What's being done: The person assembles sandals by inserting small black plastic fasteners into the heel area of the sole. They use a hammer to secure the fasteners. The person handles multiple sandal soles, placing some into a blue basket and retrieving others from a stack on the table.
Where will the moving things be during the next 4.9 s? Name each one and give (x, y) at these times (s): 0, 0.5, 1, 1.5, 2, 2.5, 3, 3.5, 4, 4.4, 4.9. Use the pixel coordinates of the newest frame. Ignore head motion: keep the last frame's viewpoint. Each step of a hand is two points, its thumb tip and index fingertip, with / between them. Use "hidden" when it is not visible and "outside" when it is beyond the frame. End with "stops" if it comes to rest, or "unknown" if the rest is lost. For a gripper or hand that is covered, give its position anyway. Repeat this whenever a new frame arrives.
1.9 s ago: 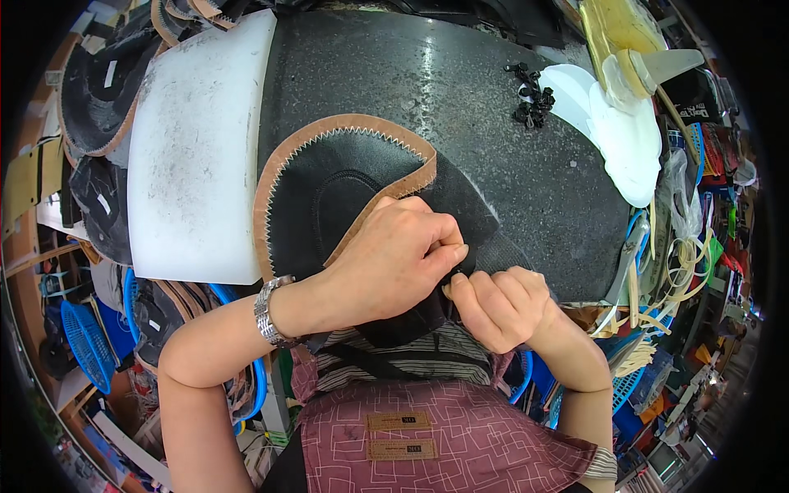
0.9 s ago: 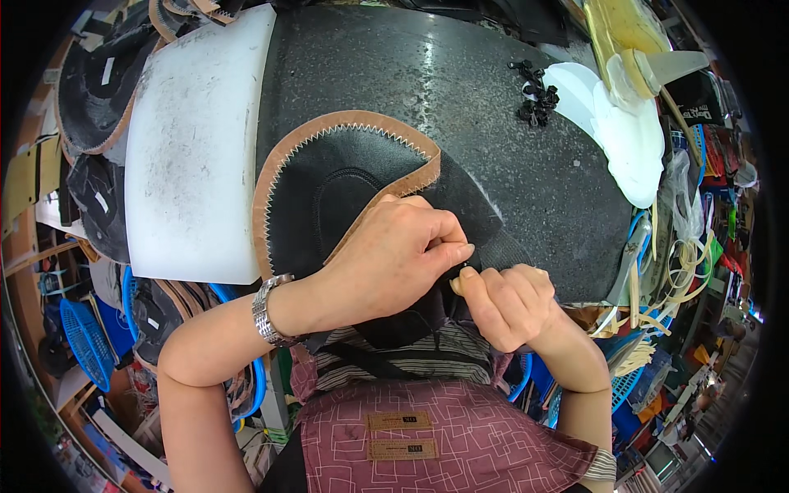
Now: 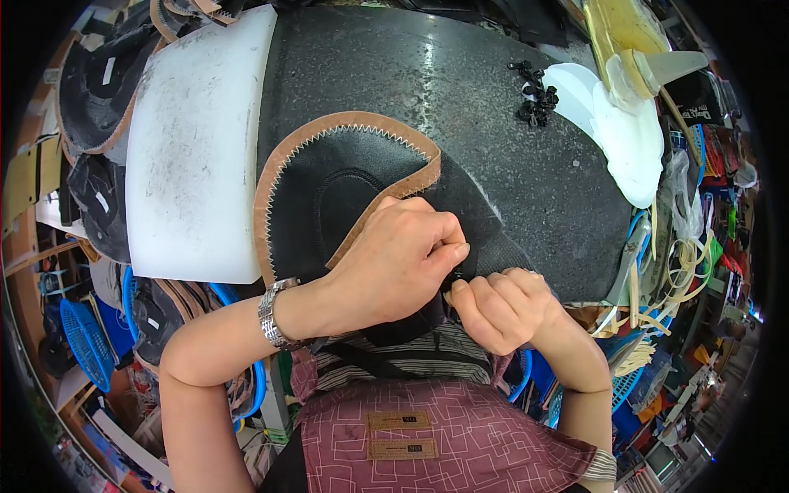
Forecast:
black leather shoe upper with tan trim: (370, 201) (371, 201) (371, 200) (370, 201) (389, 191) (403, 237) (410, 222) (437, 212) (439, 217) (451, 229) (433, 165)
left hand: (461, 252)/(447, 253) (462, 255)/(449, 250) (462, 253)/(448, 250) (461, 255)/(447, 256) (483, 237)/(469, 233) (482, 218)/(466, 214) (481, 225)/(481, 222) (477, 199)/(483, 196) (474, 203)/(475, 200) (493, 190)/(510, 149) (313, 54)/(322, 25)
right hand: (460, 286)/(463, 285) (460, 285)/(462, 283) (457, 278)/(469, 272) (460, 288)/(462, 285) (471, 279)/(472, 276) (476, 247)/(486, 241) (464, 310)/(471, 310) (466, 257)/(477, 254) (456, 273)/(461, 268) (540, 304)/(568, 282) (563, 307)/(596, 272)

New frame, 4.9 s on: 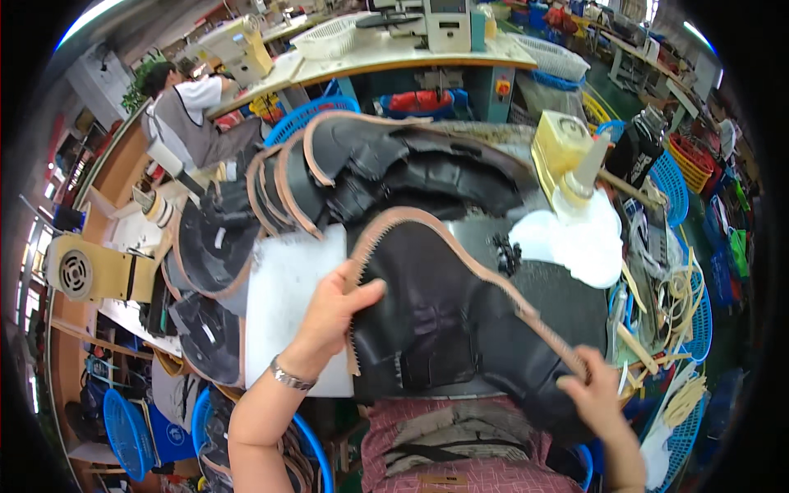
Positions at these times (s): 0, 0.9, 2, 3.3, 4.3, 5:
black leather shoe upper with tan trim: (450, 320) (354, 178) (397, 172) stops
round blue plastic basket: hidden (636, 131) (636, 131) (693, 261) hidden (535, 5)
left hand: (375, 277)/(375, 258) (256, 177)/(262, 182) outside unknown
right hand: (554, 379)/(573, 347) (391, 156)/(402, 133) (514, 461)/(512, 464) (677, 332)/(673, 333) unknown

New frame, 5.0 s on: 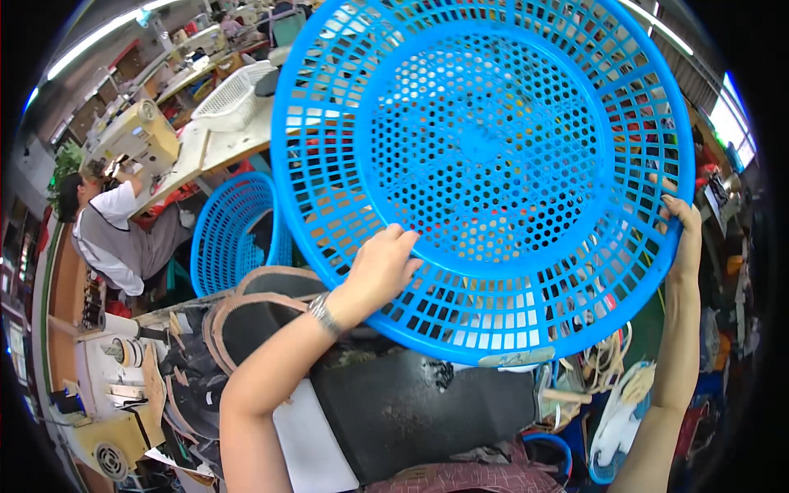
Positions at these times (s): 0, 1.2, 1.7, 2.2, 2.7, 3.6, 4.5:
black leather shoe upper with tan trim: (271, 333) (271, 333) (284, 327) (283, 329) (252, 203) (296, 238) (304, 286)
round blue plastic basket: (481, 160) (369, 214) (342, 194) stops
stack of black shoe uppers with tan trim: (284, 302) (284, 302) (310, 316) (317, 313) (300, 199) (318, 221) (332, 201)
left hand: (409, 263)/(408, 246) (438, 388)/(443, 371) (340, 366)/(345, 360) (328, 334)/(339, 321) (309, 205)/(329, 190) (219, 382)/(199, 365) (216, 385)/(201, 370)
right hand: (669, 194)/(655, 174) (432, 203)/(435, 205) (344, 293)/(352, 279) (336, 301)/(337, 268) (312, 153)/(308, 137) (347, 228)/(339, 216) (287, 375)/(297, 357)

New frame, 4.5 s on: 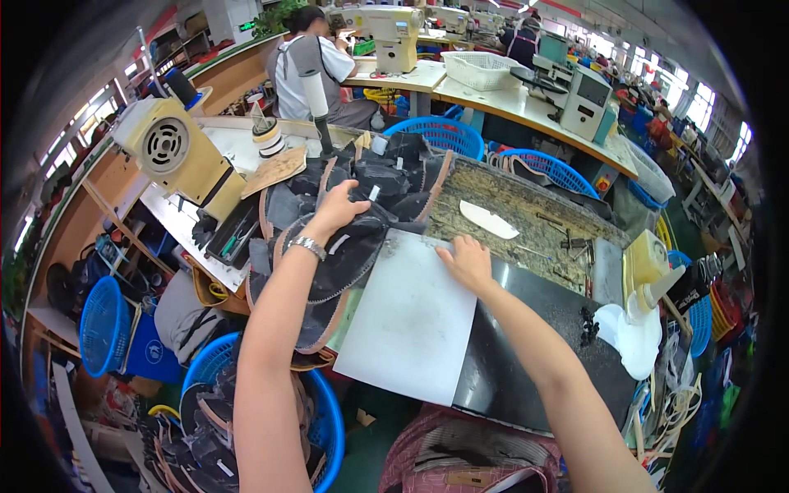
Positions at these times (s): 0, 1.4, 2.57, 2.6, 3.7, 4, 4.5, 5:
black shoe upper with tan trim and white label: (351, 222) (344, 228) (474, 277) (461, 301) (573, 445) (530, 429) stops
steel hammer with pale wooden handle: hidden hidden hidden hidden (663, 427) (631, 424) (634, 423) (618, 421)
left hand: (365, 207)/(359, 186) (344, 247)/(345, 245) (404, 175)/(412, 149) (455, 202)/(450, 183) (565, 410)/(558, 403) (506, 400)/(504, 380) (424, 372)/(438, 348) (515, 403)/(517, 383)
right hand: (443, 252)/(459, 248) (383, 222)/(384, 222) (386, 378)/(395, 284) (419, 385)/(422, 301) (632, 424)/(640, 392) (631, 427)/(635, 414) (626, 417)/(632, 412) (603, 419)/(612, 408)

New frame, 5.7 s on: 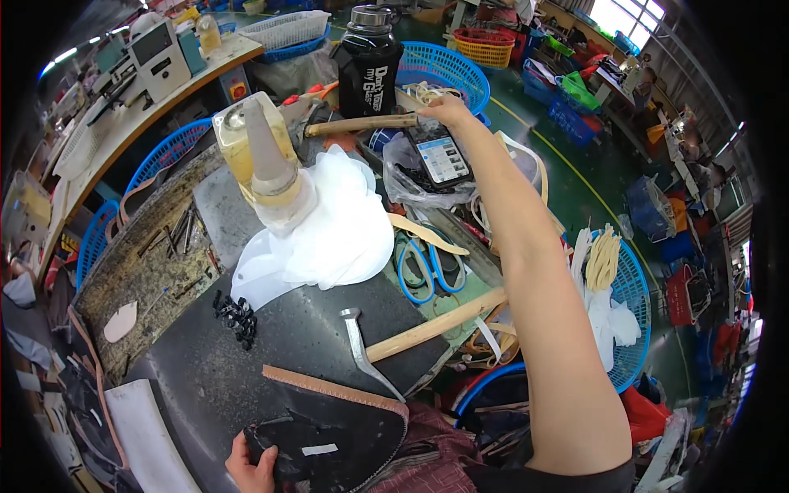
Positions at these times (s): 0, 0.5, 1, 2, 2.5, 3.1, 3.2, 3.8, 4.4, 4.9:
black shoe upper with tan trim and white label: (327, 438) (332, 434) (357, 440) (373, 432) (364, 446) (381, 444) (383, 442) (386, 439) (381, 439) (349, 461)
steel hammer with pale wooden handle: (401, 341) (401, 341) (404, 338) (397, 420) (348, 409) (327, 407) (328, 408) (326, 406) (330, 406) (381, 407)
left hand: (272, 448)/(253, 429) (264, 444)/(256, 428) (302, 466)/(303, 456) (303, 427)/(296, 406) (300, 428)/(304, 414) (307, 433)/(300, 420) (308, 433)/(300, 418) (308, 436)/(303, 423) (317, 438)/(298, 419) (296, 442)/(295, 432)
right hand: (415, 113)/(428, 108) (437, 97)/(451, 89) (416, 348)/(400, 329) (398, 430)/(379, 424) (354, 421)/(331, 405) (339, 415)/(317, 399) (338, 416)/(321, 400) (337, 413)/(318, 399) (335, 412)/(315, 398) (362, 438)/(362, 427)

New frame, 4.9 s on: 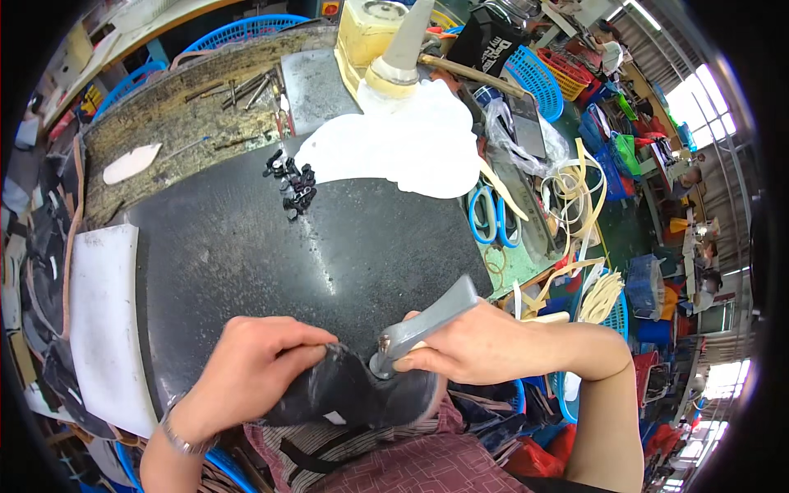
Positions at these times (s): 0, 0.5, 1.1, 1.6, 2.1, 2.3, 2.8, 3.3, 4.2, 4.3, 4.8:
black shoe upper with tan trim and white label: (351, 392) (325, 402) (341, 401) (332, 407) (320, 412) (312, 420) (297, 426) (293, 431) (289, 430) (282, 425) (277, 408)
steel hammer with pale wooden handle: (438, 327) (401, 361) (391, 361) (378, 357) (365, 375) (355, 387) (332, 400) (314, 397) (314, 405) (312, 400) (304, 381)
left hand: (314, 349)/(320, 335) (303, 359)/(308, 345) (305, 378)/(311, 356) (302, 387)/(304, 364) (280, 402)/(288, 383) (273, 410)/(284, 388) (258, 418)/(265, 392) (260, 409)/(256, 394) (264, 414)/(258, 400) (260, 399)/(254, 384) (251, 392)/(249, 380)
right hand: (405, 358)/(402, 349) (382, 386)/(364, 350) (385, 374)/(364, 343) (370, 367)/(359, 347) (356, 385)/(346, 364) (350, 393)/(341, 373) (335, 405)/(313, 382) (319, 405)/(296, 386) (311, 407)/(297, 389) (310, 402)/(294, 382) (307, 387)/(285, 363)

